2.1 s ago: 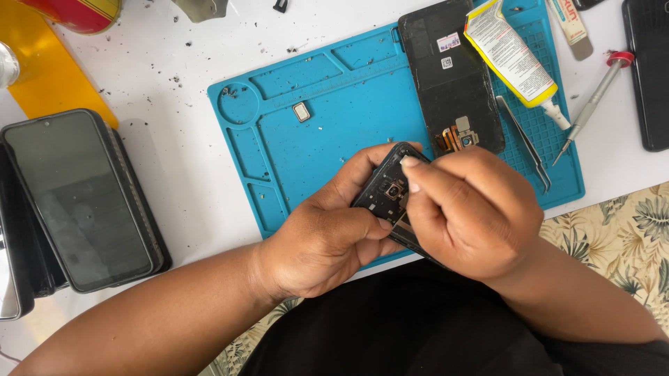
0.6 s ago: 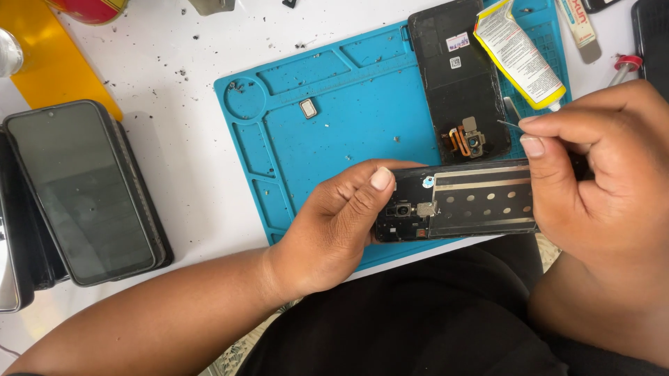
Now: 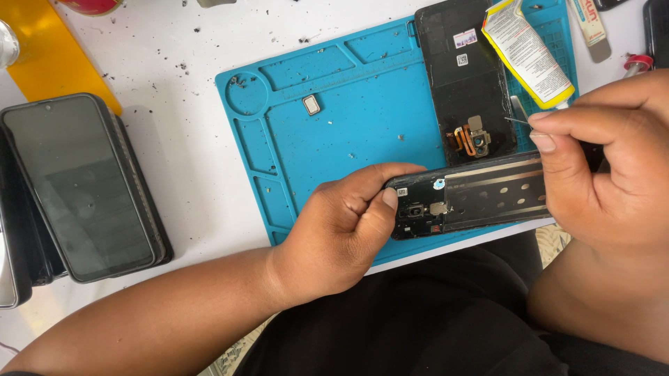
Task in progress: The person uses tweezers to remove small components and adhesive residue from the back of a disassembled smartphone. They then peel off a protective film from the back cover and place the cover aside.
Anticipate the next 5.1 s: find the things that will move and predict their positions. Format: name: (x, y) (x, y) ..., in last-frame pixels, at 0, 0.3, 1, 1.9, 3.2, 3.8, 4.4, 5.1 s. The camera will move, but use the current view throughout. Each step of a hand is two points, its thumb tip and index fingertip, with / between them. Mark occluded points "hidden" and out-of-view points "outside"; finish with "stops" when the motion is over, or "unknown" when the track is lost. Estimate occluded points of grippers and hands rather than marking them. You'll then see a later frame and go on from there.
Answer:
black smartphone body with exposed internals: (489, 193) (487, 198) (463, 212) (462, 209) (463, 135) (453, 115) stops
thin metal scraper blade: (517, 121) (511, 131) (482, 147) (469, 137) (477, 147) (400, 164) (398, 166) (395, 171)
left hand: (393, 190)/(424, 175) (396, 191)/(422, 193) (407, 192)/(398, 207) (383, 201)/(423, 206) (404, 186)/(436, 163) (411, 194)/(420, 119) stops
right hand: (542, 118)/(543, 116) (539, 125)/(535, 125) (515, 147)/(504, 140) (494, 140)/(486, 132) (494, 166)/(509, 128) (418, 184)/(412, 167) (420, 179)/(412, 164) (414, 186)/(405, 175)

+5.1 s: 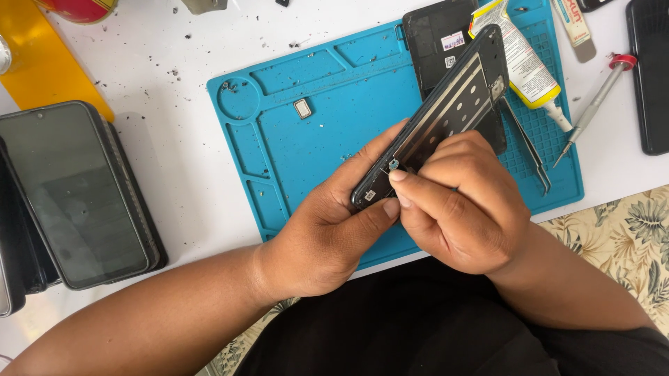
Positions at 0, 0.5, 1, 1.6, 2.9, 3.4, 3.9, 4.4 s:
thin metal scraper blade: (385, 172) (408, 148) (380, 180) (381, 178) (389, 163) (399, 153) (390, 162) (415, 138)
right hand: (404, 187)/(395, 176) (431, 161)/(419, 150) (399, 196)/(392, 180) (401, 191)/(393, 180) (411, 188)/(399, 168) (424, 164)/(412, 153) (411, 181)/(403, 166) (436, 150)/(424, 143)

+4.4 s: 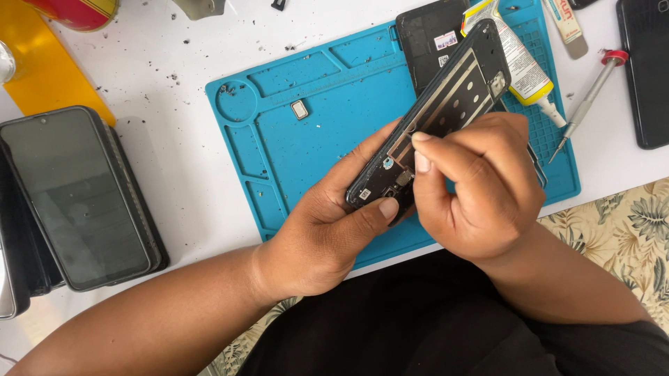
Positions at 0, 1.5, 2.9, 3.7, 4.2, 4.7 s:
black smartphone body with exposed internals: (439, 117) (430, 110) (430, 111) (429, 110) stops
thin metal scraper blade: (409, 135) (380, 163) (381, 163) (405, 152) (392, 163) (396, 155)
right hand: (430, 146)/(418, 139) (400, 182)/(393, 166) (404, 176)/(391, 166) (416, 161)/(410, 148) (407, 170)/(400, 160) (412, 157)/(403, 151)

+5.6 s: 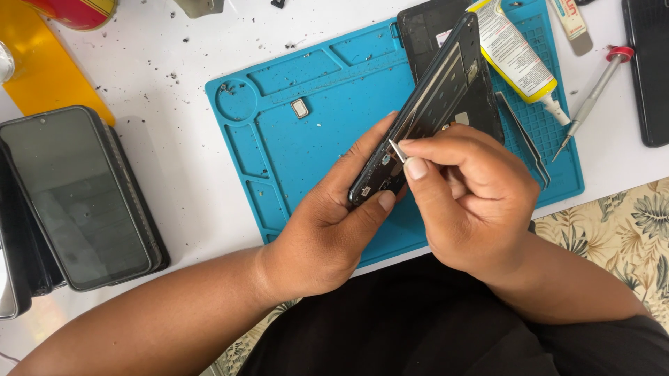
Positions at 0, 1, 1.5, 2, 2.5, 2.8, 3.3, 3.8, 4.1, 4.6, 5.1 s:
black smartphone body with exposed internals: (425, 107) (423, 110) (427, 112) (431, 117) (433, 120) (433, 117) (432, 116) (431, 114) (431, 113) (434, 114) (428, 113)
thin metal scraper blade: (397, 150) (372, 172) (367, 177) (375, 164) (383, 151) (387, 154) (384, 156) (381, 155) (384, 152) (372, 168) (372, 167)
left hand: (396, 193)/(397, 116) (394, 189)/(397, 116) (398, 194)/(401, 117) (390, 232)/(411, 118) (387, 206)/(399, 123) stops
right hand: (415, 155)/(405, 147) (394, 181)/(384, 172) (395, 187)/(379, 178) (392, 184)/(376, 177) (410, 168)/(391, 155) (410, 172)/(397, 156) (404, 176)/(393, 161) (400, 171)/(390, 160) (405, 172)/(395, 155) (402, 181)/(382, 173) (393, 177)/(386, 169)

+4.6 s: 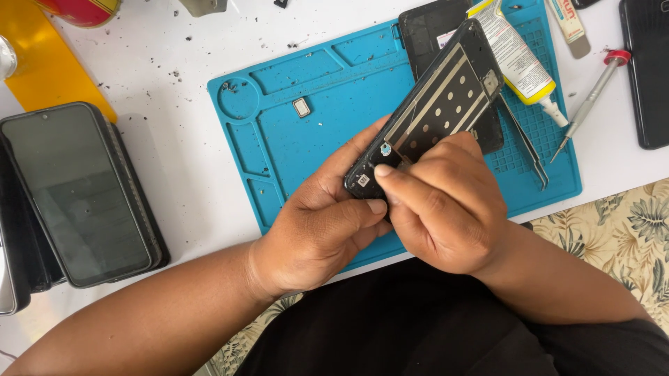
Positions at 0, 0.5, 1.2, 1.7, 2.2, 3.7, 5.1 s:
thin metal scraper blade: (371, 166) (372, 166) hidden hidden hidden (385, 154) (383, 154)
left hand: (385, 209)/(394, 121) (388, 209)/(398, 121) (389, 212)/(397, 120) (391, 208)/(399, 118) (396, 206)/(409, 118) (390, 205)/(397, 119) (390, 207)/(395, 120)
right hand: (401, 179)/(381, 172) (392, 176)/(386, 168) (397, 174)/(386, 165) (393, 184)/(376, 180) (393, 193)/(376, 185) (409, 168)/(397, 154) (404, 170)/(393, 157)

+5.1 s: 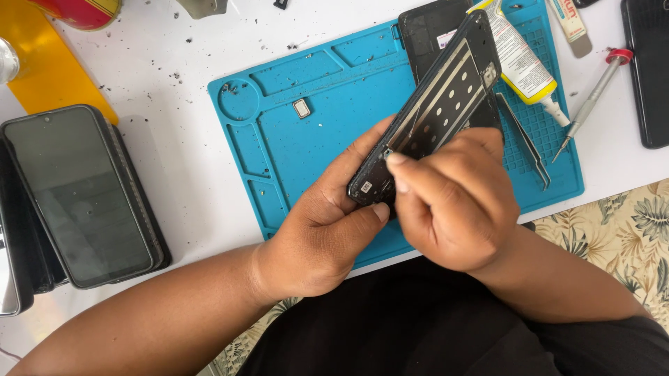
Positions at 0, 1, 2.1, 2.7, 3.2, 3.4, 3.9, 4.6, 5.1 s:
black smartphone body with exposed internals: (433, 109) (438, 119) (414, 156) (415, 167) stops
thin metal scraper blade: (384, 155) (378, 161) (394, 160) (405, 146) (421, 127) (404, 152) (420, 128) (420, 131) (430, 120)
left hand: (390, 208)/(396, 121) (388, 220)/(403, 133) (398, 217)/(418, 141) (403, 217)/(417, 150) (402, 213)/(422, 154) (404, 214)/(421, 153) (401, 215)/(420, 155) (403, 216)/(419, 154) (404, 220)/(423, 162)
right hand: (405, 171)/(394, 158) (405, 167)/(390, 163) (421, 159)/(404, 159) (436, 144)/(415, 148) (450, 128)/(433, 133) (434, 157)/(416, 153) (448, 130)/(432, 134) (451, 136)/(432, 134) (458, 126)/(440, 125)

